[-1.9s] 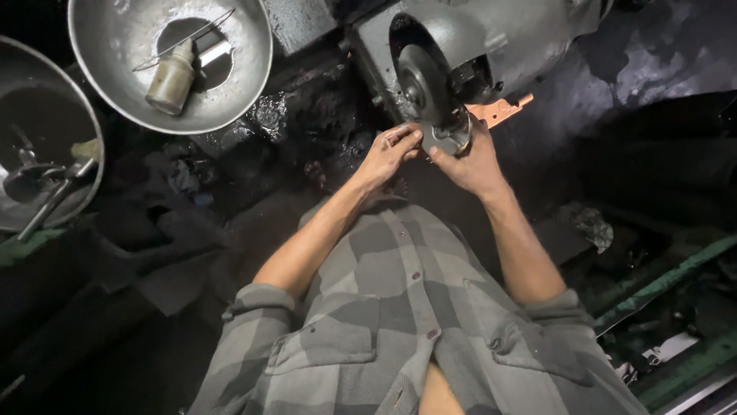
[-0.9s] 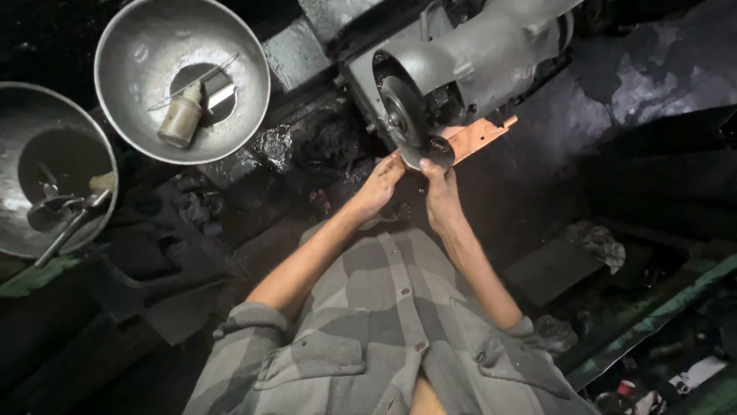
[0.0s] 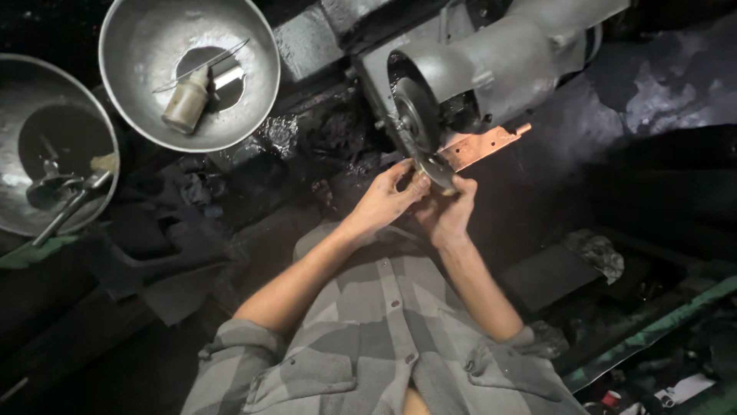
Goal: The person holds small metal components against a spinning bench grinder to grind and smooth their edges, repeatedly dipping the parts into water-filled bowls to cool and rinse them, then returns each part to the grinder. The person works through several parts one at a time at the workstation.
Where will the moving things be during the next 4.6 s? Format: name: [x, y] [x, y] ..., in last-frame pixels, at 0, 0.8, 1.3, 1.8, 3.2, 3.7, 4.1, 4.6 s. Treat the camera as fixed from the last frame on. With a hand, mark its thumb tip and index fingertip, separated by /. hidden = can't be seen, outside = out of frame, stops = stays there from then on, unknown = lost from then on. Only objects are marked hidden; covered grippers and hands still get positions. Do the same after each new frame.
round metal crank disc with shaft: [438, 174] [431, 184] [424, 170] [413, 157] [444, 192] [417, 170] [431, 162] [428, 156]
left hand: [430, 181]/[431, 165] [424, 202]/[426, 175] [422, 174]/[418, 160] [393, 147]/[411, 163] [416, 190]/[425, 181] [401, 176]/[416, 164] [420, 165]/[427, 155] [417, 160]/[423, 152]
right hand: [457, 178]/[428, 167] [452, 194]/[420, 174] [445, 173]/[429, 157] [466, 152]/[419, 145] [451, 211]/[446, 174] [450, 167]/[406, 166] [466, 155]/[419, 156] [462, 152]/[417, 150]

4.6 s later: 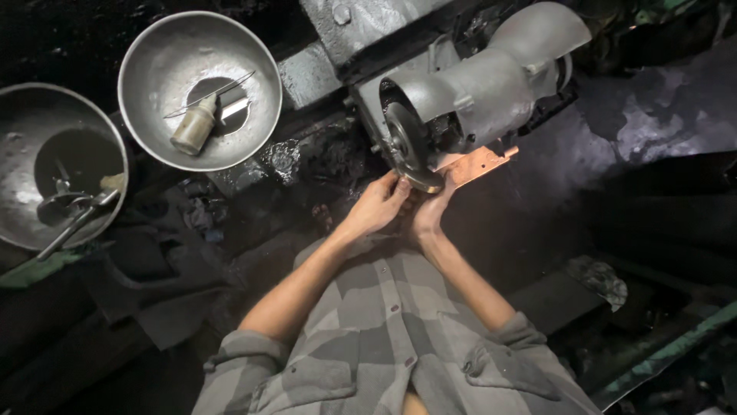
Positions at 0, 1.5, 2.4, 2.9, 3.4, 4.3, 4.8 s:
round metal crank disc with shaft: [421, 178] [410, 179] [423, 185] [429, 186] [433, 196] [436, 192] [436, 199]
left hand: [410, 181]/[416, 174] [401, 176]/[415, 176] [404, 175]/[416, 177] [416, 181]/[424, 175] [416, 185]/[426, 181] [416, 185]/[422, 178] [409, 202]/[418, 190]
right hand: [455, 174]/[412, 172] [438, 181]/[404, 172] [424, 185]/[423, 156] [420, 202]/[435, 168] [420, 213]/[441, 181] [424, 205]/[440, 173] [428, 212]/[434, 189]

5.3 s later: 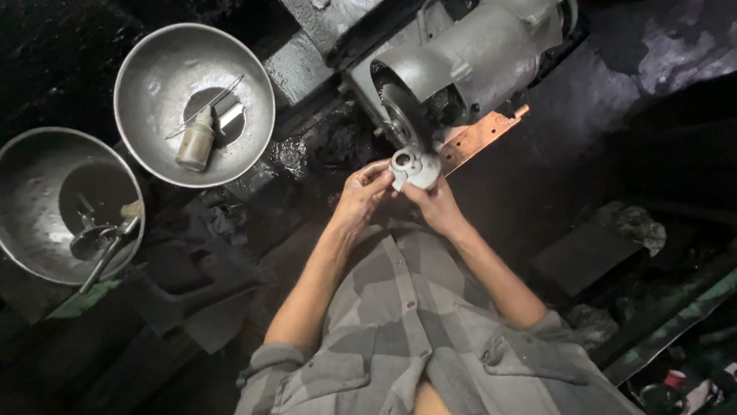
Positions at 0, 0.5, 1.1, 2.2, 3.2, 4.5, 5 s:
round metal crank disc with shaft: [416, 168] [437, 162] [447, 159] [448, 172] [434, 208] [406, 169] [408, 160]
left hand: [390, 175]/[397, 163] [414, 164]/[428, 175] [422, 158]/[434, 165] [418, 169]/[433, 173] [425, 218]/[438, 191] [391, 180]/[407, 170] [392, 165]/[407, 169]
right hand: [404, 186]/[400, 170] [420, 181]/[445, 142] [428, 178]/[448, 131] [428, 194]/[435, 161] [462, 161]/[419, 216] [415, 173]/[416, 179] [411, 164]/[413, 163]

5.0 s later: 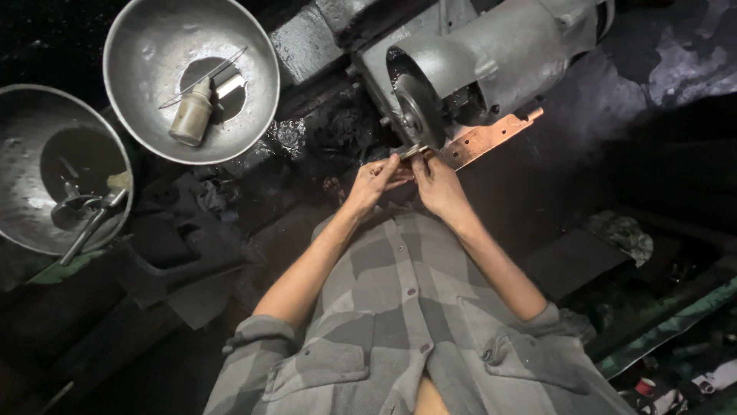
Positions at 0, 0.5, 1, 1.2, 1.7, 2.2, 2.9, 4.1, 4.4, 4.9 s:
round metal crank disc with shaft: [412, 153] [430, 170] [410, 161] [411, 160] [424, 165] [402, 163] [434, 165] [410, 162] [411, 156] [442, 172]
left hand: [396, 157]/[410, 162] [411, 183]/[407, 176] [407, 173]/[400, 163] [415, 165]/[406, 156] [421, 180]/[413, 165] [399, 184]/[396, 169] [429, 182]/[424, 167] [409, 171]/[406, 157] [414, 160]/[409, 156] [433, 188]/[431, 168]
right hand: [415, 158]/[417, 156] [433, 183]/[435, 184] [421, 166]/[416, 187] [425, 165]/[419, 187] [428, 175]/[424, 195] [421, 167]/[411, 189] [431, 182]/[436, 190] [424, 166]/[419, 190] [427, 163]/[420, 185] [447, 183]/[447, 172]

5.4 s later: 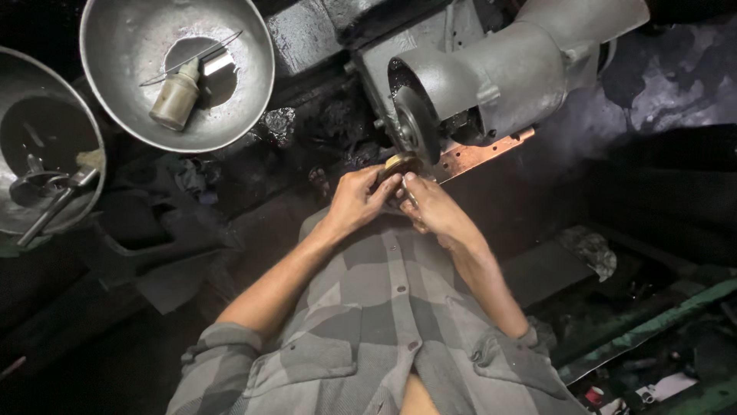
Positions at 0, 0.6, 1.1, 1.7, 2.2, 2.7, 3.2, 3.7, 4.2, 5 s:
round metal crank disc with shaft: [400, 166] [405, 165] [419, 182] [391, 157] [399, 161] [414, 183] [395, 162] [400, 160] [423, 169] [392, 163]
left hand: [398, 180]/[396, 176] [410, 169]/[398, 170] [405, 203]/[410, 184] [391, 167]/[390, 163] [402, 167]/[400, 161] [397, 200]/[407, 177] [389, 177]/[389, 168] [404, 167]/[402, 160] [422, 179]/[414, 173] [389, 178]/[386, 166]
right hand: [411, 174]/[401, 196] [419, 170]/[409, 192] [427, 193]/[412, 205] [409, 162]/[398, 184] [418, 167]/[408, 187] [424, 192]/[410, 200] [412, 169]/[404, 186] [421, 166]/[414, 181] [437, 179]/[426, 194] [415, 168]/[404, 188]

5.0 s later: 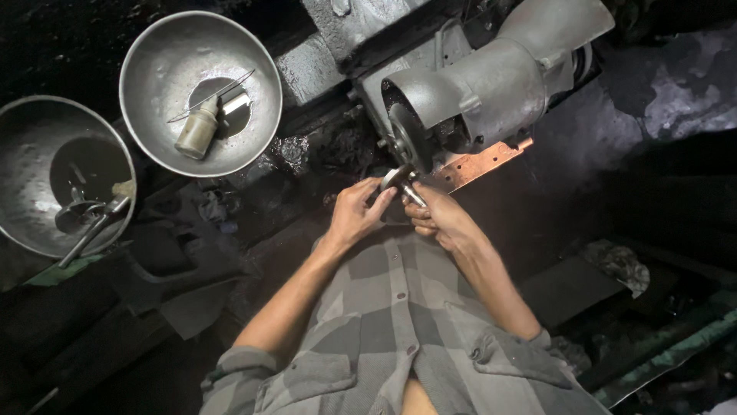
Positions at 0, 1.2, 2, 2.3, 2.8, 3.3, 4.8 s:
round metal crank disc with shaft: [395, 179] [409, 200] [406, 186] [405, 185] [413, 186] [409, 201] [406, 182]
left hand: [392, 192]/[389, 182] [407, 216]/[406, 198] [400, 204]/[396, 191] [402, 198]/[397, 188] [414, 191]/[406, 185] [399, 222]/[399, 200] [399, 196]/[398, 187]
right hand: [418, 182]/[408, 202] [426, 202]/[415, 219] [425, 191]/[415, 209] [425, 192]/[414, 210] [433, 190]/[426, 207] [429, 205]/[416, 225] [426, 188]/[415, 206]

